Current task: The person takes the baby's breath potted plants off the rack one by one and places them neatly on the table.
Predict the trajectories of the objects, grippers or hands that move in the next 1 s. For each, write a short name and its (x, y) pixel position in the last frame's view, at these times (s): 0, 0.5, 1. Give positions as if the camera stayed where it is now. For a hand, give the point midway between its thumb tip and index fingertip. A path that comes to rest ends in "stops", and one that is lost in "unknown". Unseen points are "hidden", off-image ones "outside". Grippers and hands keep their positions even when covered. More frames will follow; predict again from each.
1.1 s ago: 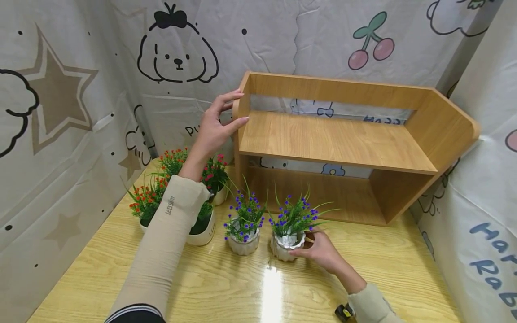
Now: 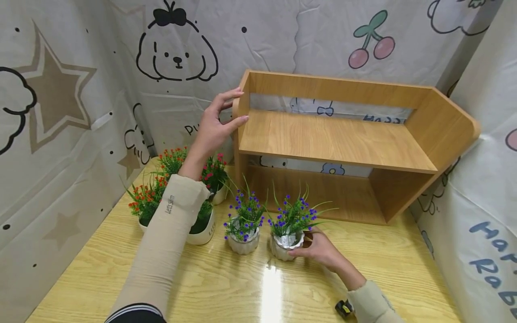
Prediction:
right hand: (291, 240) (292, 239) (304, 232)

